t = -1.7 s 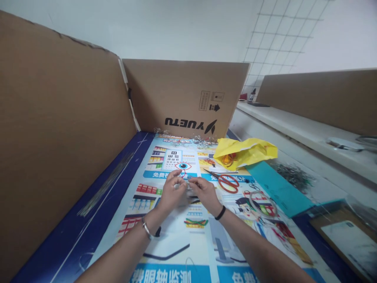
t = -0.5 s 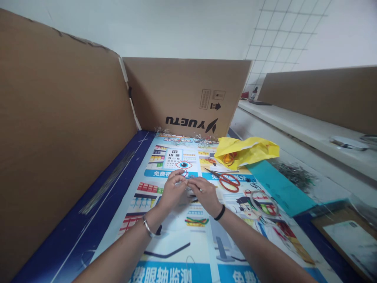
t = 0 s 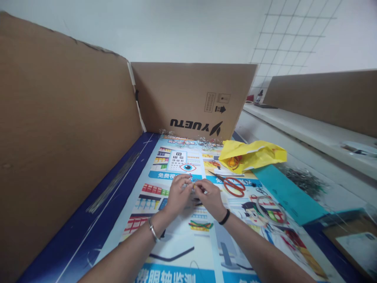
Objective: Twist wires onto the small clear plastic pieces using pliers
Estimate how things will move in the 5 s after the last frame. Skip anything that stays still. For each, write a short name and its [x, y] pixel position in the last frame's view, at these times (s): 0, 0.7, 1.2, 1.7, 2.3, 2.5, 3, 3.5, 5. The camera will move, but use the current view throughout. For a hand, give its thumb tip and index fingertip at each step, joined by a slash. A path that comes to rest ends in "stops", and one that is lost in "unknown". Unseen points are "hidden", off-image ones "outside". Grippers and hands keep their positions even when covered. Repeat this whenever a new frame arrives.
left hand: [191, 184]/[193, 186] [192, 188]/[197, 185] [193, 185]/[195, 187] [192, 184]/[193, 185] [194, 184]/[190, 184] [195, 188]/[191, 190] [193, 192]/[192, 194] [190, 189]/[189, 191] [187, 185]/[190, 188]

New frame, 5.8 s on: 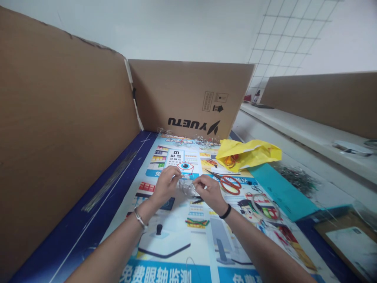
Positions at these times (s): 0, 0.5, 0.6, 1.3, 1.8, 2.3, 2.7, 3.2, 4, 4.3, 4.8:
silver wire and clear plastic ornament: [186, 188] [189, 188] [190, 188] [189, 192] [190, 191] [187, 192] [189, 192] [190, 192] [188, 191] [189, 192] [191, 194]
left hand: [181, 177]/[183, 180] [184, 180]/[183, 187] [187, 184]/[185, 190] [188, 180]/[186, 188] [189, 183]/[188, 184] [184, 186]/[188, 190] [182, 186]/[187, 191] [184, 187]/[186, 190] [188, 185]/[185, 185] [186, 184]/[185, 185] [185, 184]/[187, 187]
right hand: [197, 186]/[193, 188] [196, 183]/[193, 185] [196, 183]/[193, 186] [195, 187]/[192, 189] [195, 184]/[194, 188] [192, 188]/[190, 191] [193, 185]/[187, 184] [193, 183]/[188, 182] [192, 188]/[190, 191] [194, 184]/[191, 185] [192, 183]/[188, 184]

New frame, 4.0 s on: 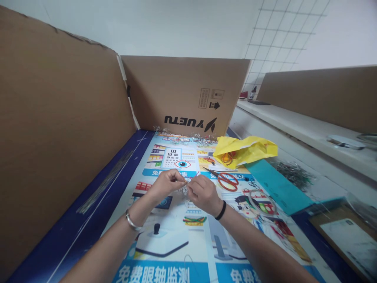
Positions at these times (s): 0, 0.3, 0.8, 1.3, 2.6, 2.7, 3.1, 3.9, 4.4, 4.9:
silver wire and clear plastic ornament: [185, 189] [187, 190] [188, 192] [185, 189] [189, 184] [189, 184] [188, 181] [187, 182] [184, 179] [184, 181]
left hand: [185, 183]/[182, 183] [183, 183]/[182, 184] [182, 182]/[184, 186] [179, 178]/[180, 182] [181, 185]/[181, 183] [182, 185]/[183, 182] [181, 181]/[187, 177] [182, 184]/[183, 185] [178, 175]/[178, 179] [179, 178]/[178, 182]
right hand: [190, 186]/[188, 189] [191, 182]/[188, 184] [189, 181]/[185, 182] [194, 184]/[190, 184] [197, 178]/[197, 179] [197, 179]/[198, 180] [197, 180]/[198, 181] [198, 176]/[199, 179] [190, 177]/[193, 181] [190, 179]/[192, 183]

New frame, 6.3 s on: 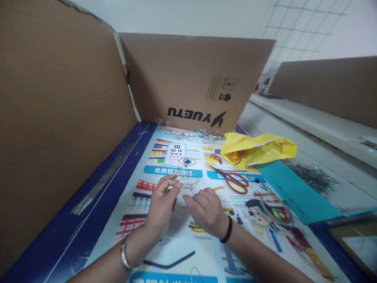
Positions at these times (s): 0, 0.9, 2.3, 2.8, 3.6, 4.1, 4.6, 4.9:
left hand: [179, 183]/[179, 189] [184, 187]/[184, 192] [183, 186]/[188, 186] [181, 184]/[185, 185] [174, 177]/[177, 179] [176, 182]/[179, 185] [176, 181]/[178, 185] [181, 184]/[183, 186]
right hand: [191, 201]/[184, 199] [191, 194]/[189, 191] [201, 182]/[199, 186] [187, 199]/[188, 193] [196, 189]/[199, 179] [192, 187]/[198, 177] [196, 185]/[201, 175] [198, 182]/[202, 173]

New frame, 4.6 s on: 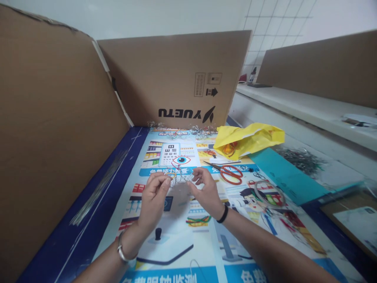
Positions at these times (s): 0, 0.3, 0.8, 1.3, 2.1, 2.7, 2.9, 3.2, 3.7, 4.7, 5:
right hand: [189, 182]/[194, 172] [191, 178]/[195, 169] [193, 177]/[190, 175] [189, 187]/[190, 173] [191, 179]/[192, 179] [192, 176]/[193, 181] [192, 176]/[193, 181] [193, 176]/[193, 181] [188, 182]/[190, 185] [186, 187]/[184, 189] [186, 188]/[185, 189]

